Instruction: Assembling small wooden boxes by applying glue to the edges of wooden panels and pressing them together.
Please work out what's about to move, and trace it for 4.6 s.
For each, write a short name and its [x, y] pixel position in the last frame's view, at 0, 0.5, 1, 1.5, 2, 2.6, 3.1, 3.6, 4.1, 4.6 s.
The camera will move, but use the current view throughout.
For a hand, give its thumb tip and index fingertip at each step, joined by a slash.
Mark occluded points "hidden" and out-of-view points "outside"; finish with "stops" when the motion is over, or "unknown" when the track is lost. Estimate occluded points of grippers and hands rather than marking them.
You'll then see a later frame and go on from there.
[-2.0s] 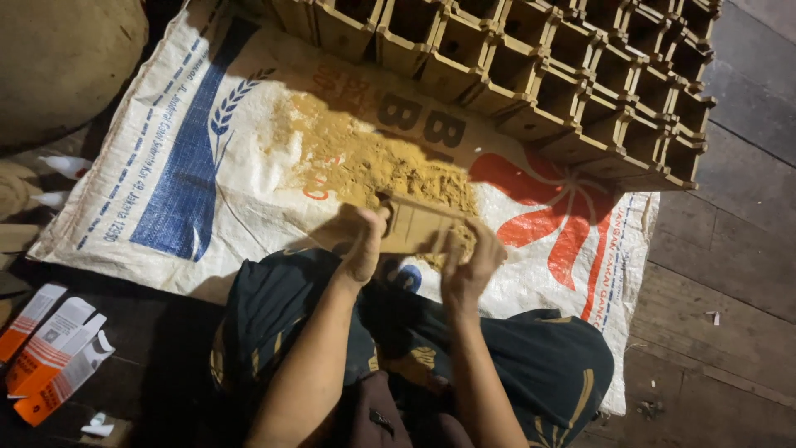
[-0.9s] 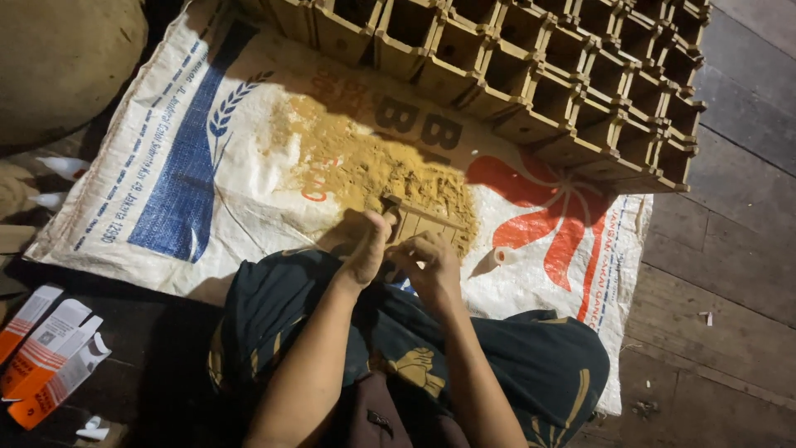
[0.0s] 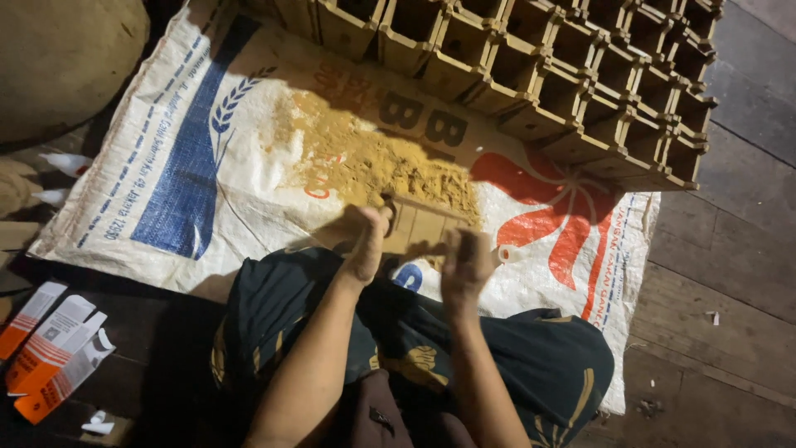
small white glue bottle: [502, 255] [502, 255] [502, 255] [502, 255] [502, 255] [502, 255] [502, 255] [463, 275] [444, 271] [457, 263]
left hand: [366, 205]/[407, 226] [366, 214]/[396, 203] [371, 207]/[403, 202] [369, 208]/[405, 215] [359, 211]/[401, 201] [363, 214]/[398, 200] [359, 206]/[405, 183] [366, 201]/[399, 185] [364, 208]/[388, 195] [358, 193]/[394, 173]
right hand: [454, 232]/[457, 233] [454, 265]/[458, 265] [398, 263]/[392, 247] [405, 262]/[406, 242] [393, 269]/[385, 255] [387, 274]/[385, 254] [495, 268]/[540, 269] [448, 262]/[457, 255] [429, 269]/[439, 259] [445, 263]/[456, 251]

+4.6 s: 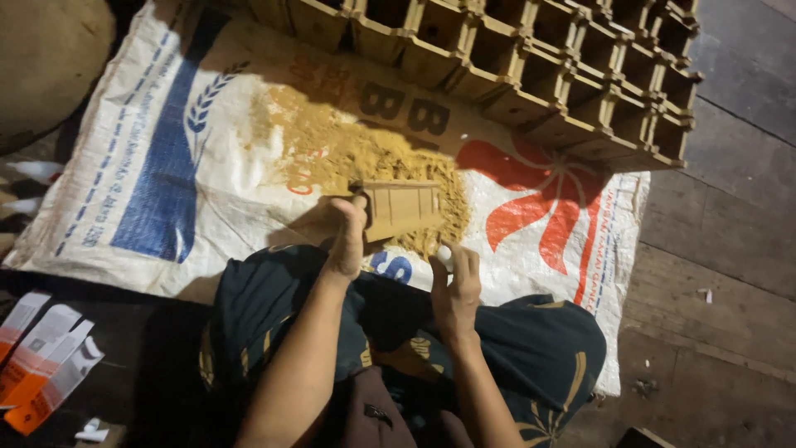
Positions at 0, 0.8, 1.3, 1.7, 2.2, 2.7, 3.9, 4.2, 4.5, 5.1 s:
small white glue bottle: [444, 255] [393, 262] [389, 263] [388, 262] [388, 264] [389, 264] [414, 259] [419, 259] [424, 257] [433, 254]
left hand: [337, 190]/[376, 167] [337, 188]/[387, 187] [337, 190]/[385, 176] [339, 190]/[387, 171] [342, 196]/[384, 171] [345, 200]/[378, 182] [343, 196]/[386, 179] [342, 197]/[383, 180] [340, 189]/[394, 184] [338, 196]/[374, 180]
right hand: [433, 256]/[444, 243] [399, 266]/[403, 255] [394, 271]/[398, 257] [396, 271]/[397, 256] [394, 270]/[395, 256] [394, 269]/[396, 258] [415, 262]/[418, 253] [421, 261]/[422, 252] [424, 259]/[427, 251] [432, 255]/[435, 248]

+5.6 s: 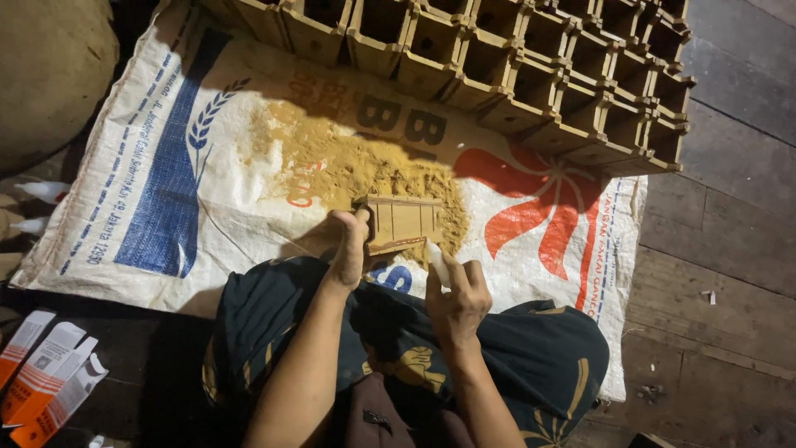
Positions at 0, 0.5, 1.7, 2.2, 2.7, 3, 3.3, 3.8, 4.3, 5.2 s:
small wooden box: [402, 224] [401, 223] [340, 190] [390, 199] [420, 206] [365, 195] [363, 212] [374, 219] [399, 233] [407, 236]
small white glue bottle: [437, 260] [445, 261] [511, 252] [504, 258] stops
left hand: [339, 214]/[374, 197] [336, 217]/[370, 200] [318, 162]/[314, 179] [392, 248]/[369, 267] [398, 254]/[398, 244] [368, 229]/[348, 229] [356, 243]/[366, 234] [380, 255]/[351, 172] [393, 264]/[384, 193] [396, 261]/[394, 199]
right hand: [439, 263]/[442, 256] [444, 261]/[448, 254] [502, 246]/[514, 249] [511, 244]/[555, 242] [460, 216]/[446, 200] [441, 224]/[444, 208] [396, 246]/[403, 232] [423, 231]/[424, 225] [437, 221]/[439, 215] [449, 242]/[435, 218]

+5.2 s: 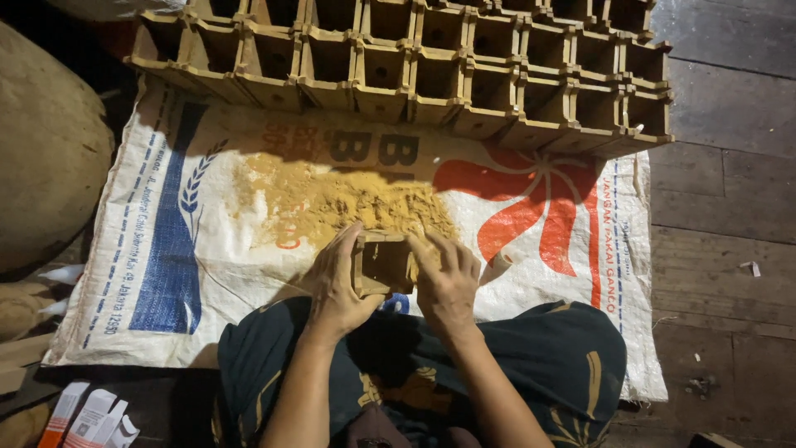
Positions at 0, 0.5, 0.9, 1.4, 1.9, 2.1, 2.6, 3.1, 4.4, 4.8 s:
left hand: [379, 288]/[360, 230] [381, 292]/[354, 224] [384, 292]/[363, 226] [394, 289]/[369, 237] [392, 291]/[357, 231] [396, 296]/[365, 235] [400, 288]/[376, 238] [393, 288]/[376, 240] [400, 292]/[377, 236] [391, 287]/[349, 217]
right hand: [432, 260]/[410, 239] [440, 255]/[430, 244] [421, 274]/[423, 275] [392, 253]/[386, 250] [443, 268]/[439, 263] [434, 274]/[441, 269] [391, 252]/[389, 251] [402, 259]/[393, 255] [399, 266]/[375, 254] [433, 281]/[433, 276]

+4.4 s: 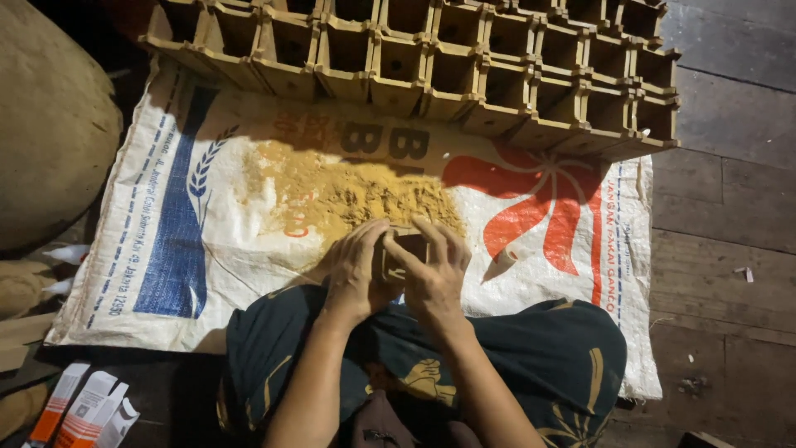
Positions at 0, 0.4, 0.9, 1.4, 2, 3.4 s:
small wooden box: [402, 255] [384, 240] [384, 240] [386, 239] [386, 239] [395, 244]
left hand: [408, 282]/[388, 225] [399, 277]/[361, 206] [396, 275]/[357, 204] [396, 276]/[360, 204] [396, 273]/[359, 204] [402, 272]/[378, 212]
right hand: [408, 256]/[386, 243] [436, 274]/[437, 270] [424, 259]/[429, 257] [410, 262]/[419, 254] [432, 260]/[433, 248] [375, 279]/[378, 261]

